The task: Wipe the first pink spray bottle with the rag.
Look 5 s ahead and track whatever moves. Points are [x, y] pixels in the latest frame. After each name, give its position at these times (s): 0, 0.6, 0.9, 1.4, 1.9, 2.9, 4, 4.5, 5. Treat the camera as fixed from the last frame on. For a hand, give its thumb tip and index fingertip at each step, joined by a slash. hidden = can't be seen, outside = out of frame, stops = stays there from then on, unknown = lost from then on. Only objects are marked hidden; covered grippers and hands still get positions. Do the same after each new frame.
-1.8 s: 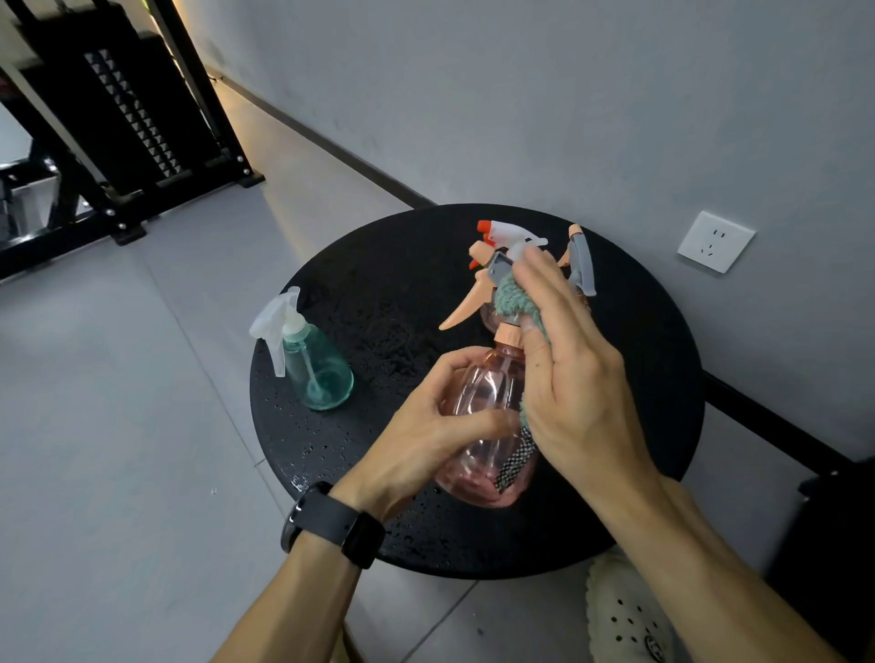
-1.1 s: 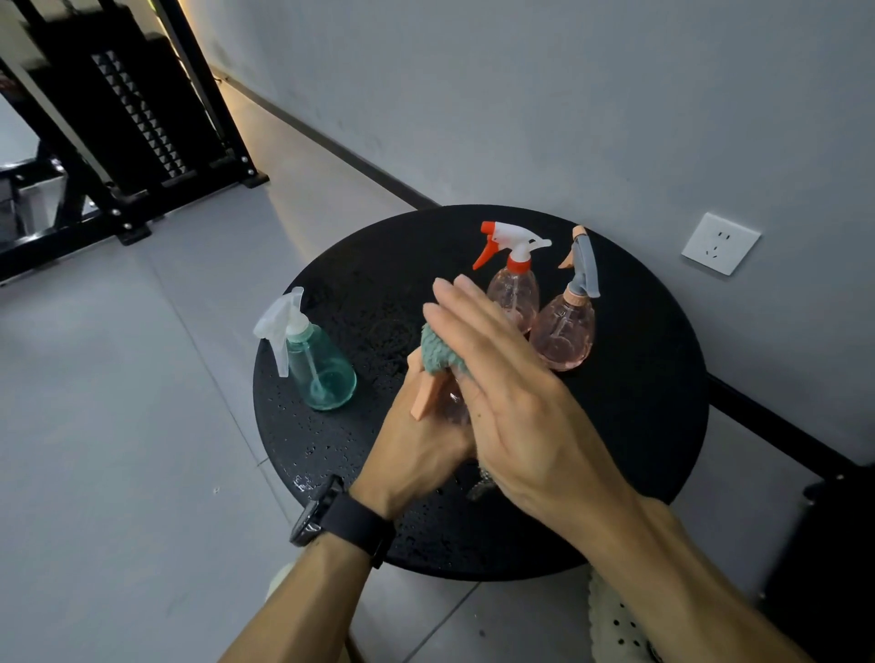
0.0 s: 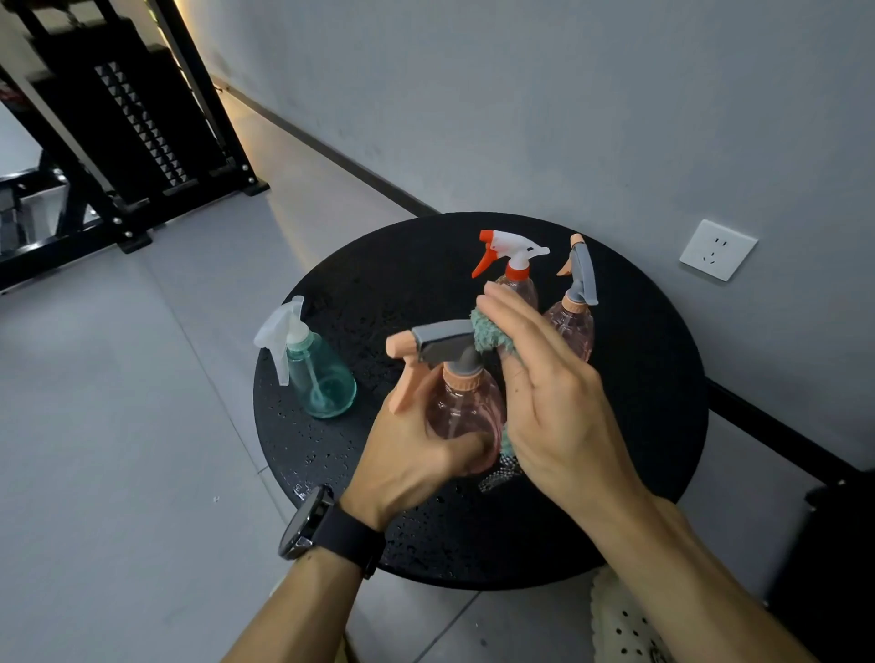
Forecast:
pink spray bottle with grey and peach trigger: [463, 399] [485, 436] [483, 420] [476, 425] [470, 454] [466, 438] [455, 422] [432, 394] [404, 372]
teal rag with checkered edge: [492, 336] [508, 337] [510, 337] [521, 335] [466, 370] [501, 354] [493, 346] [493, 364] [494, 363]
left hand: [490, 433]/[478, 376] [501, 390]/[490, 378] [477, 370]/[501, 359] [459, 346]/[494, 373] [473, 372]/[515, 392] [449, 353]/[501, 378] [443, 365]/[469, 369] [413, 347]/[435, 341] [403, 331]/[407, 321]
right hand: [510, 348]/[485, 292] [511, 346]/[492, 297] [514, 344]/[495, 295] [524, 343]/[511, 290] [487, 377]/[448, 331] [525, 372]/[507, 311] [514, 361]/[499, 301] [514, 383]/[495, 325] [515, 379]/[496, 323]

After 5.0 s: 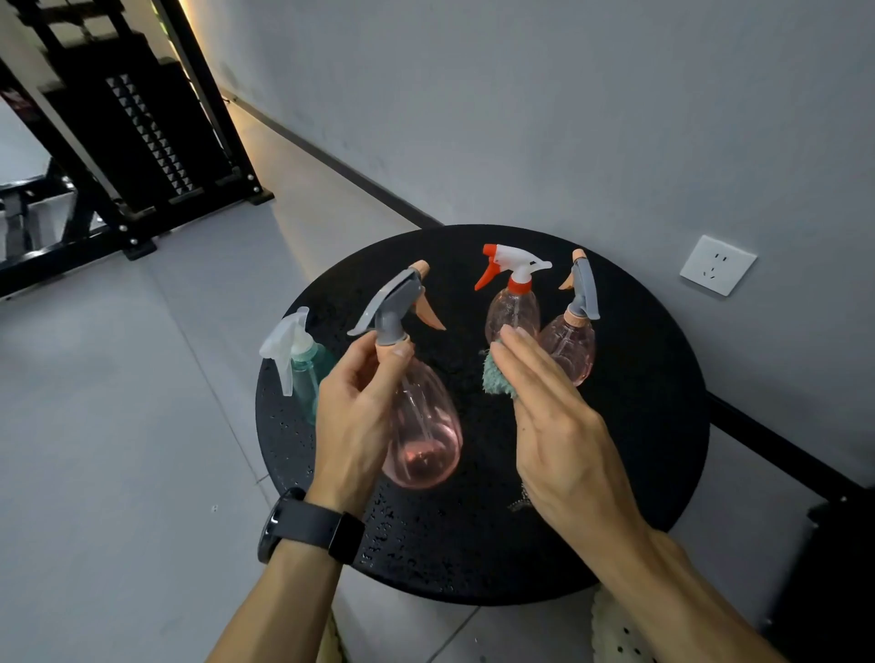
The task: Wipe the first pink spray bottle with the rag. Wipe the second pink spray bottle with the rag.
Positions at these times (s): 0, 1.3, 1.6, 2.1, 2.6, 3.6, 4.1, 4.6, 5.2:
pink spray bottle with grey and peach trigger: [409, 385] [390, 351] [390, 338] [390, 346] [380, 346] stops
pink spray bottle with white and red trigger: [514, 305] [514, 305] [514, 305] [514, 305] [514, 305] [514, 305] [514, 302] [513, 300] [487, 371]
teal rag with checkered edge: [498, 377] [485, 382] [484, 381] [479, 369] [486, 367] [557, 355] [540, 356] [524, 356] [506, 380]
left hand: [409, 344]/[412, 335] [394, 324]/[377, 314] [392, 309]/[373, 299] [391, 321]/[371, 311] [383, 364]/[356, 337] [524, 330]/[506, 312] unknown
right hand: [518, 394]/[500, 338] [505, 395]/[487, 346] [501, 397]/[486, 346] [499, 382]/[484, 334] [506, 381]/[490, 333] [575, 368]/[566, 316] unknown

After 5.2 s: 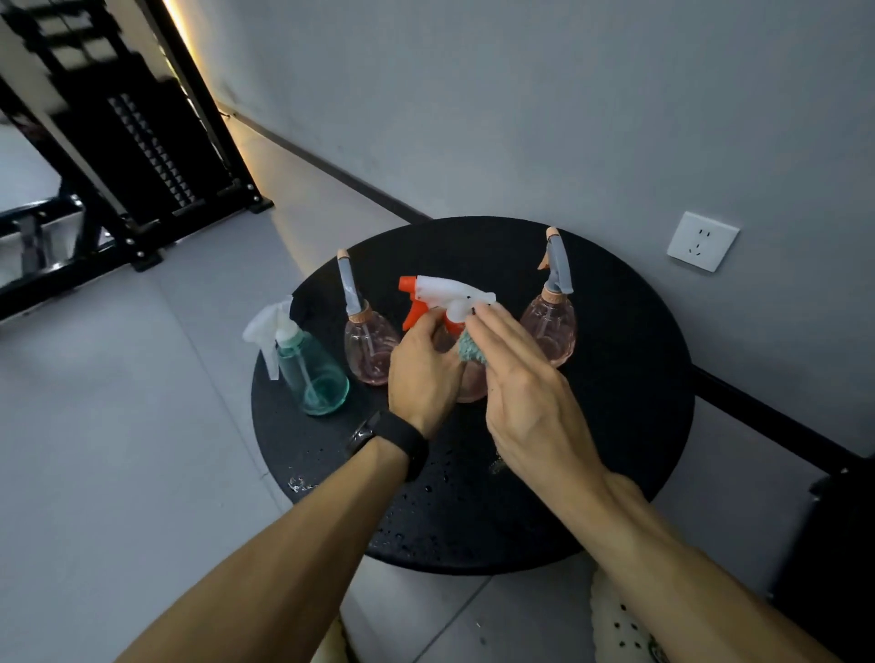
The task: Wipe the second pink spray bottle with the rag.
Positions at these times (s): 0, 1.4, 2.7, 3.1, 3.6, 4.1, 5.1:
pink spray bottle with white and red trigger: [458, 344] [432, 377] [413, 383] [395, 364] [405, 369] [413, 354] [438, 369]
teal rag with checkered edge: [472, 349] [466, 336] [410, 352] [404, 381] [424, 339] [427, 357] [460, 319]
left hand: [474, 326]/[467, 311] [425, 336]/[466, 349] [394, 329]/[452, 321] [374, 320]/[430, 354] [384, 310]/[442, 332] [397, 307]/[442, 325] [428, 324]/[477, 337]
right hand: [494, 363]/[476, 309] [471, 342]/[452, 295] [398, 356]/[402, 303] [384, 411]/[386, 344] [415, 344]/[426, 286] [391, 376]/[431, 284] [453, 323]/[465, 270]

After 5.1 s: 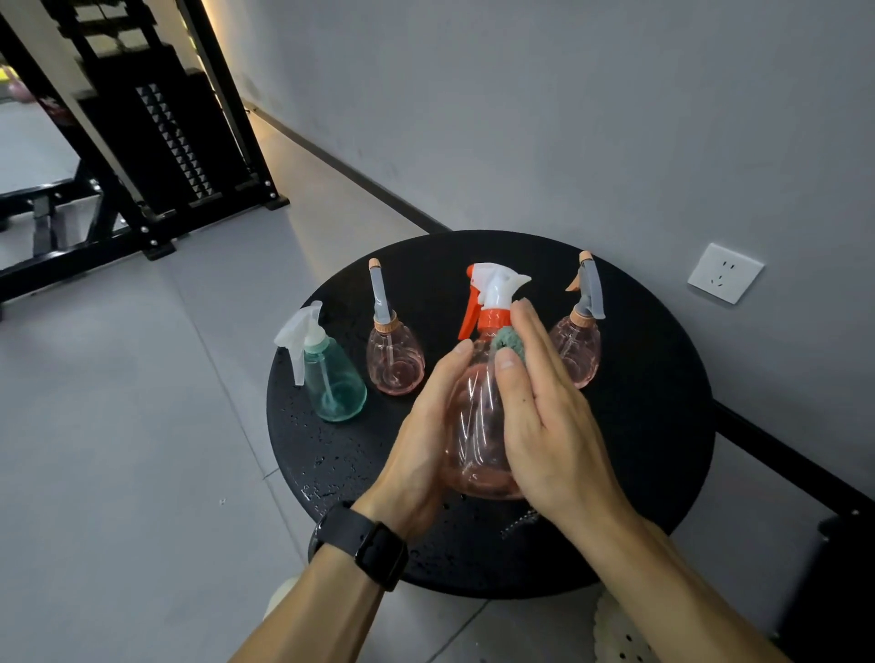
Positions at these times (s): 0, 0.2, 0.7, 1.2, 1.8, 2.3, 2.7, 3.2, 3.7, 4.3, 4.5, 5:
pink spray bottle with white and red trigger: [481, 391] [476, 391] [472, 387] [459, 377] [473, 383] [450, 361] [470, 378] [456, 370] [478, 382] [472, 359] [483, 370] [454, 357]
teal rag with checkered edge: [509, 343] [498, 342] [478, 367] [445, 388] [473, 341] [459, 371] [471, 347] [465, 374] [485, 352] [482, 356] [502, 335] [458, 381]
left hand: [476, 346]/[519, 361] [486, 360]/[520, 364] [468, 348]/[520, 345] [451, 342]/[494, 353] [464, 354]/[513, 360] [438, 332]/[478, 338] [466, 349]/[515, 353] [457, 333]/[503, 340] [468, 350]/[510, 371] [473, 347]/[509, 347] [469, 355]/[518, 383] [448, 338]/[479, 338]
right hand: [504, 348]/[515, 294] [496, 346]/[502, 292] [479, 377]/[486, 307] [452, 396]/[447, 330] [473, 344]/[471, 288] [462, 379]/[461, 311] [475, 354]/[462, 299] [466, 384]/[460, 319] [485, 356]/[483, 298] [481, 365]/[486, 299] [506, 338]/[506, 279] [463, 394]/[465, 325]

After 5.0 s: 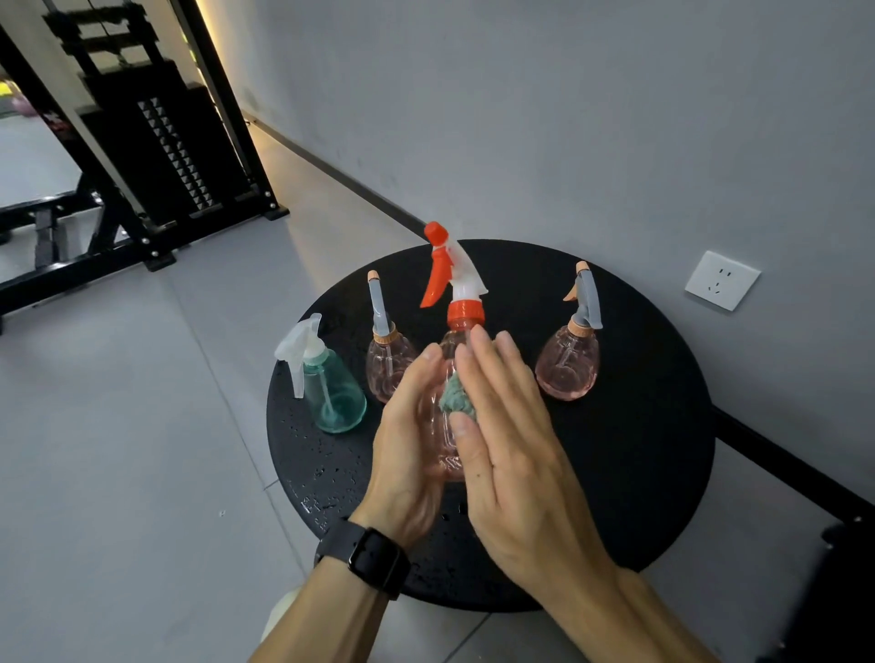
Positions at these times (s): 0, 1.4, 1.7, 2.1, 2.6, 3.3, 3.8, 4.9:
pink spray bottle with white and red trigger: [453, 370] [499, 399] [497, 398] [514, 427] [517, 453] [509, 432] [480, 436] [458, 419]
teal rag with checkered edge: [457, 396] [503, 364] [517, 366] [519, 342] [479, 385] [497, 363] [473, 371] [466, 385]
left hand: [446, 352]/[477, 351] [492, 376]/[542, 390] [508, 400]/[527, 394] [531, 437]/[532, 435] [534, 460]/[537, 456] [523, 459]/[526, 438] [510, 483]/[510, 427] [489, 445]/[469, 398]
right hand: [461, 409]/[462, 340] [503, 369]/[500, 315] [515, 378]/[515, 317] [520, 349]/[527, 295] [490, 386]/[464, 339] [518, 369]/[494, 316] [498, 385]/[470, 325] [491, 393]/[456, 338]

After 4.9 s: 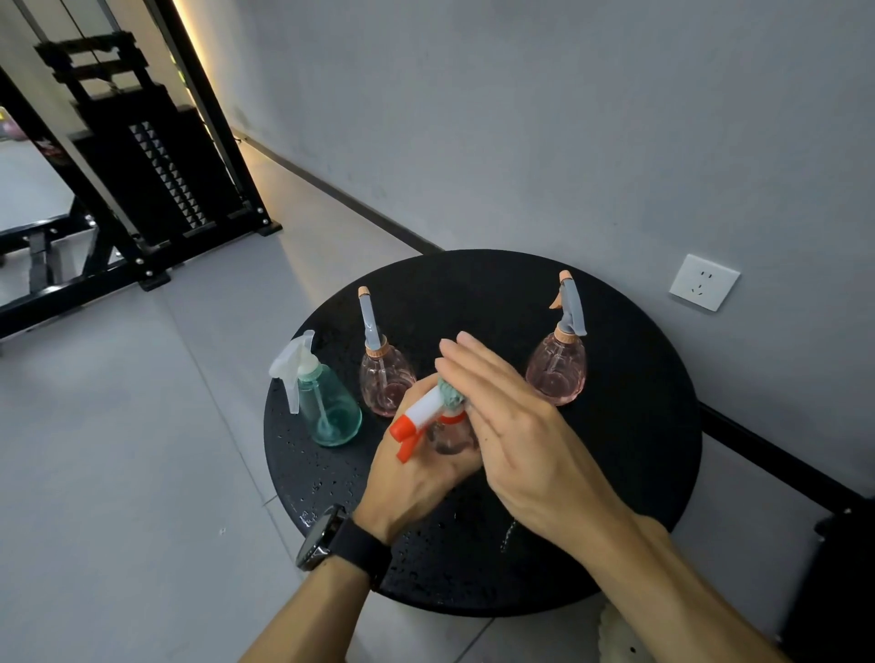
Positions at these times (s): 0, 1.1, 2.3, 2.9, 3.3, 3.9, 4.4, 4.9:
pink spray bottle with white and red trigger: [448, 429] [451, 391] [438, 390] [454, 407] [473, 423] [463, 441] [475, 450] [455, 440]
teal rag with checkered edge: [453, 396] [506, 350] [462, 405] [497, 385] [502, 374] [487, 389] [516, 355] [513, 374]
left hand: [479, 453]/[458, 408] [417, 356]/[473, 363] [414, 362]/[471, 364] [476, 373]/[481, 378] [496, 406]/[485, 396] [481, 382]/[476, 385] [483, 388]/[503, 401] [450, 379]/[473, 386]
right hand: [476, 403]/[442, 351] [514, 364]/[502, 306] [481, 414]/[467, 354] [502, 395]/[492, 341] [505, 376]/[499, 336] [489, 386]/[476, 347] [520, 361]/[522, 317] [519, 373]/[515, 338]

